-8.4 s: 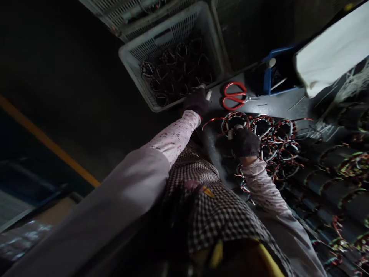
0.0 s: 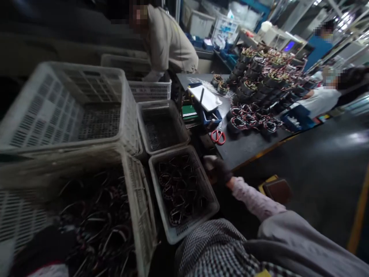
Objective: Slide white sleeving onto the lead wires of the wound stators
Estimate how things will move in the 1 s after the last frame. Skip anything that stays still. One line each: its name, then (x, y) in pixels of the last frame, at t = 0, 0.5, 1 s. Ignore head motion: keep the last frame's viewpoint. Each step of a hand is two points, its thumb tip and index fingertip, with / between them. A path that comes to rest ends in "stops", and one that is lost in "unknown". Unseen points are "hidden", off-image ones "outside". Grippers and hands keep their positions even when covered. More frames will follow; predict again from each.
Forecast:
wound stator with red and white leads: hidden (256, 115) (264, 135)
pair of wound stators with red and white leads: (236, 121) (259, 111) (259, 112)
right hand: (206, 165)/(200, 162) (256, 119)/(253, 116) (261, 138)/(259, 139)

